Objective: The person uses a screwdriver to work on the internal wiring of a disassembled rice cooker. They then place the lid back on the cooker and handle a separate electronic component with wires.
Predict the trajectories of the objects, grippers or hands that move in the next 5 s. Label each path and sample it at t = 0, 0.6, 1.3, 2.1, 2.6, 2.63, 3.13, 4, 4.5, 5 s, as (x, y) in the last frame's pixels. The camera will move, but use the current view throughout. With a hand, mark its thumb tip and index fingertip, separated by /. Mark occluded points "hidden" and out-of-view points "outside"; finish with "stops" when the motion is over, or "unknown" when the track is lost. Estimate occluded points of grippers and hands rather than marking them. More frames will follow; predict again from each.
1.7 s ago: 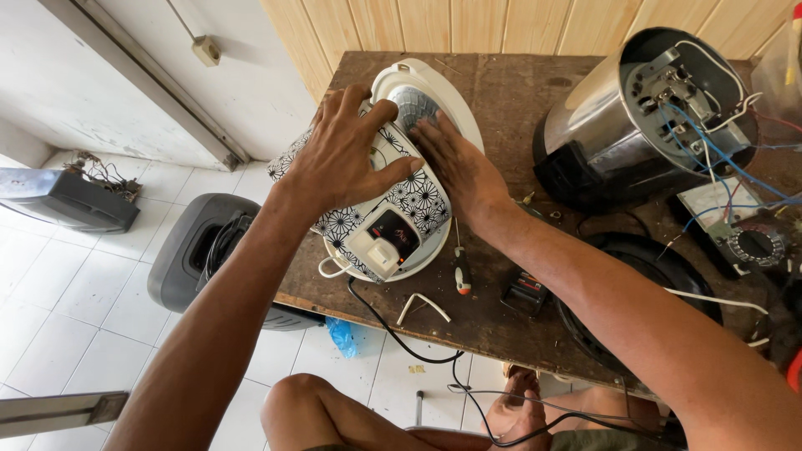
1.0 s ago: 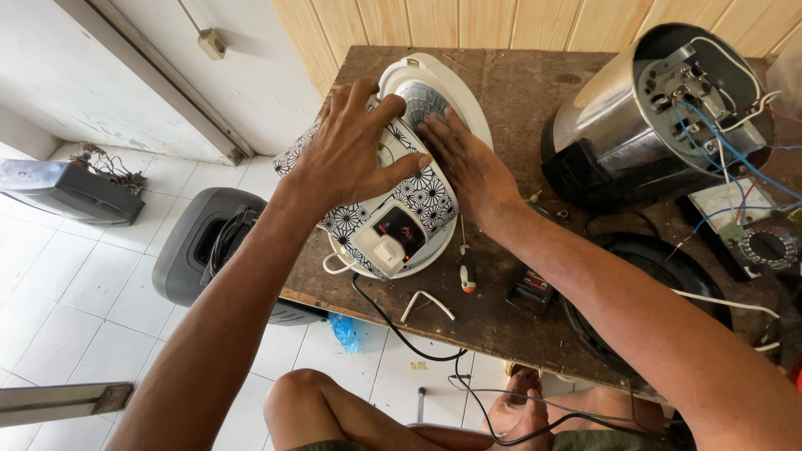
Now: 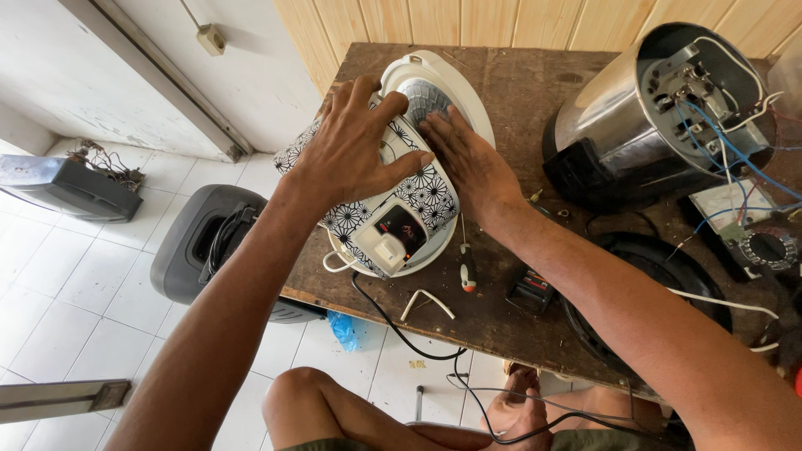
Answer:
floral patterned rice cooker: (386, 190) (388, 189) (390, 186) (391, 182) (389, 182) (389, 182) (389, 181) (389, 184) (383, 171) (383, 171)
white rice cooker lid: (446, 100) (446, 100) (439, 107) (450, 117) (443, 115) (445, 114) (434, 121) (443, 124) (445, 115) (445, 115)
left hand: (433, 168)/(408, 116) (432, 166)/(407, 118) (435, 162)/(416, 108) (435, 160)/(410, 98) (440, 159)/(400, 73) (440, 158)/(400, 74) (440, 146)/(408, 75) (444, 150)/(402, 59) (417, 288)/(432, 277) outside
right hand: (445, 198)/(418, 149) (447, 202)/(417, 152) (464, 193)/(443, 141) (473, 192)/(486, 131) (457, 148)/(444, 127) (457, 146)/(444, 122) (445, 157)/(430, 124) (464, 142)/(464, 116) (503, 377)/(490, 369) outside

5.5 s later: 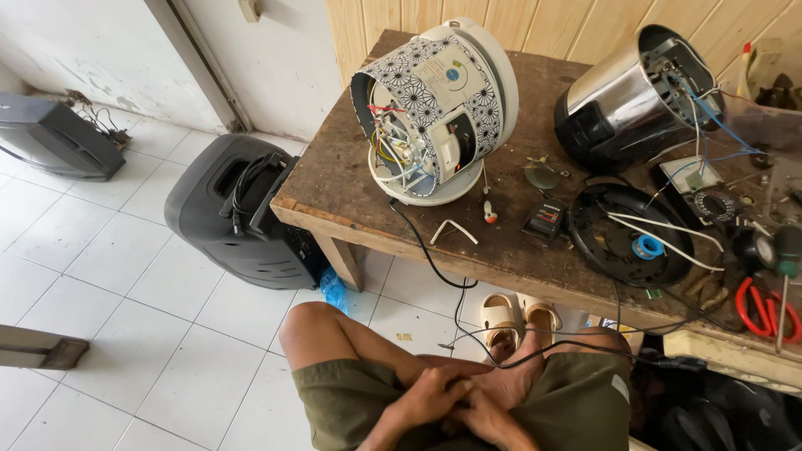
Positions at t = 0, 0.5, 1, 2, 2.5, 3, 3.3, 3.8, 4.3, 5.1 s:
floral patterned rice cooker: (432, 110) (432, 110) (432, 110) (432, 110) (430, 106) (434, 104) (431, 104) (421, 96) stops
white rice cooker lid: (497, 69) (497, 69) (497, 69) (497, 69) (480, 48) (478, 43) (477, 46) (470, 39) (459, 32) (459, 32)
left hand: (465, 387)/(489, 375) (373, 271)/(371, 252) (365, 261)/(348, 226) (404, 54)/(391, 17) (442, 71)/(401, 66) (449, 71)/(395, 80) (447, 71)/(393, 78) (438, 49)/(376, 68) (373, 40)/(342, 63) (338, 302)/(327, 301)
right hand: (449, 420)/(444, 426) (479, 356)/(478, 351) (508, 298)/(514, 276) (497, 155)/(479, 161) (505, 116)/(479, 135) (465, 198)/(476, 174) (451, 209)/(475, 166) (449, 186)/(466, 140) (508, 216)/(518, 192) (451, 364)/(444, 356)

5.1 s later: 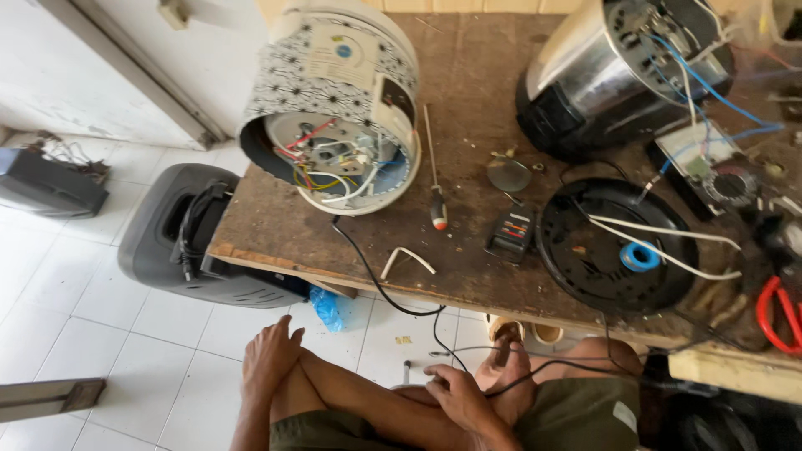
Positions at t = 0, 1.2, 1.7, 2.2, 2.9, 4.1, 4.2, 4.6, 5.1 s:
long screwdriver with orange-tipped handle: (436, 192) (436, 192) (436, 192) (436, 192) (436, 192) (479, 177) (496, 171) stops
small black box with orange label: (511, 233) (701, 182) outside outside outside stops
short bent white wire: (406, 256) (406, 256) (406, 256) (406, 256) (406, 256) (421, 228) (417, 236) (420, 243) (420, 243)
long white wire: (664, 238) (664, 238) (664, 238) (664, 238) (664, 238) (664, 238) (664, 238) (668, 222) (704, 239)
short blue wire with metal end: (683, 150) (683, 150) (683, 150) (683, 150) (683, 150) (683, 150) (683, 150) (690, 144) (725, 147)
right hand: (429, 391)/(423, 380) (662, 243)/(660, 228) outside (645, 273)/(659, 256) (614, 308)/(617, 307) (633, 207)/(651, 182) (632, 193)/(647, 172) (736, 152)/(753, 141) (773, 137)/(768, 138)

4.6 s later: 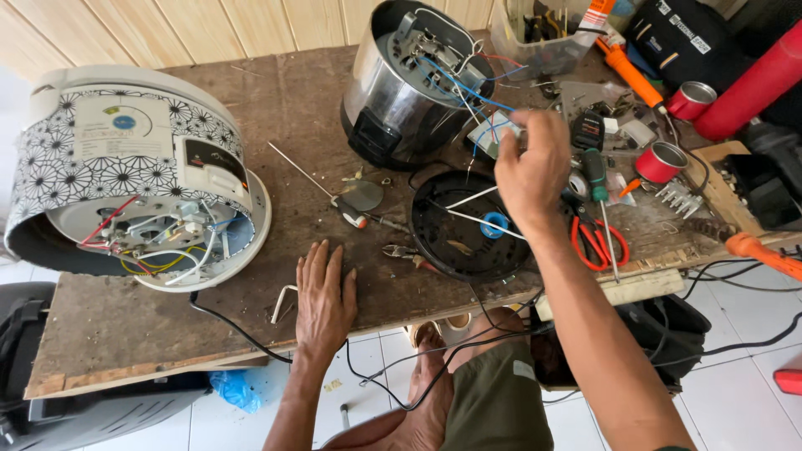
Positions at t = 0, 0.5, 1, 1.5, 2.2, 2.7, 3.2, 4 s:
long white wire: (479, 207) (495, 219) stops
short blue wire with metal end: (486, 135) (511, 131) (490, 145) (515, 150) (491, 186) (488, 179) (482, 183) (472, 133)
left hand: (355, 280)/(342, 256) (353, 278)/(343, 254) (472, 145)/(481, 145) (489, 141)/(500, 150) (497, 131)/(503, 126) (495, 128)/(496, 126) (493, 133)/(495, 133) (488, 131)/(489, 129)
right hand: (509, 137)/(515, 127) (530, 120)/(527, 121) (496, 168)/(494, 160) (527, 167)/(529, 175) (494, 148)/(488, 151) (500, 148)/(508, 144) (510, 135)/(503, 149) (510, 151)/(516, 139)

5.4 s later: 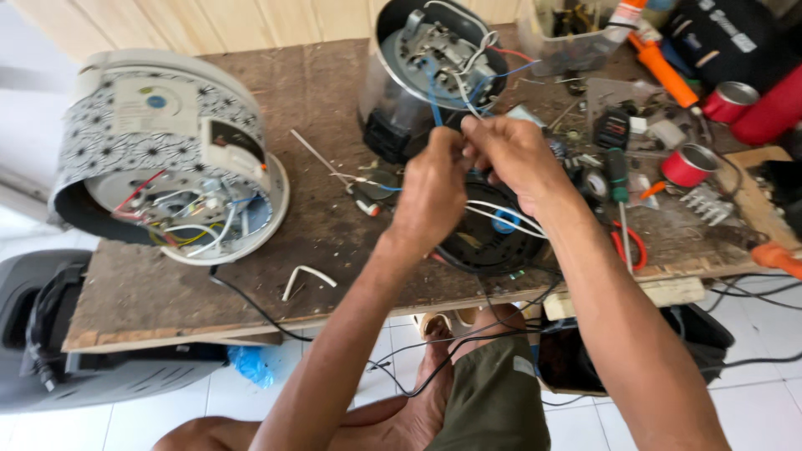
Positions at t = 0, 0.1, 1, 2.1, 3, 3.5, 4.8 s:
short bent white wire: (303, 272) (303, 272) (303, 272) (311, 276) (483, 228) stops
short blue wire with metal end: (391, 189) (397, 196) hidden (267, 330) (326, 302) (314, 291) (356, 300)
left hand: (462, 169)/(463, 155) (475, 176)/(468, 161) (252, 266)/(255, 259) (218, 331)/(228, 324) (264, 299)/(276, 290) (316, 313)/(297, 291) (353, 315)/(354, 308)
right hand: (470, 128)/(470, 147) (462, 142)/(462, 154) (448, 239)/(458, 210) (340, 283)/(343, 280) (372, 309)/(366, 313) (372, 299)/(367, 302) (374, 300)/(365, 294)

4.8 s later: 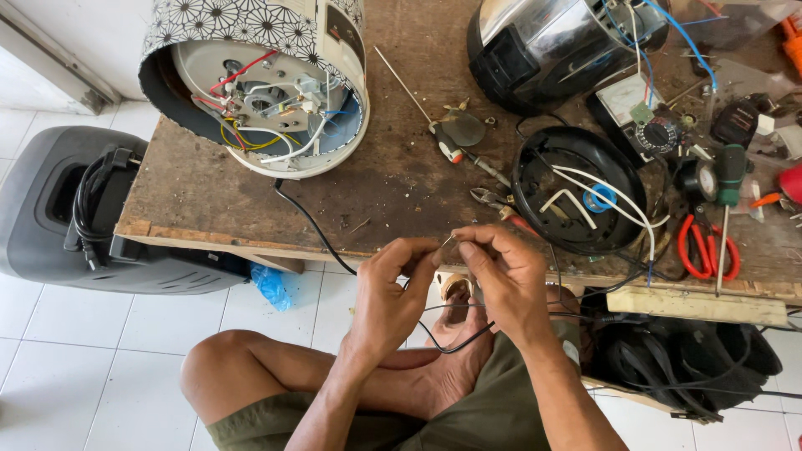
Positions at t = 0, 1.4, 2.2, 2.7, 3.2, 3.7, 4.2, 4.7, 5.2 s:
short blue wire with metal end: (444, 246) (457, 251) (413, 294) (395, 303) (399, 306) (401, 312) (401, 302) (393, 294) (393, 292)
worn metal pliers: (652, 241) (652, 241) (661, 232) (679, 220) (691, 206) (745, 227) (473, 219) (461, 216) (449, 220)
left hand: (436, 261)/(439, 253) (444, 268)/(451, 259) (427, 253)/(424, 239) (409, 252)/(407, 243) (405, 249)/(407, 243) (415, 248)/(416, 240) (414, 248)/(412, 240) (402, 240)/(400, 232) (400, 240)/(398, 234)
right hand: (465, 250)/(455, 242) (466, 263)/(461, 255) (662, 238)/(672, 243) (681, 225)/(685, 228) (722, 202)/(729, 206) (794, 201)/(763, 209) (466, 245)/(474, 225) (451, 233)/(462, 229) (446, 239)/(462, 212)

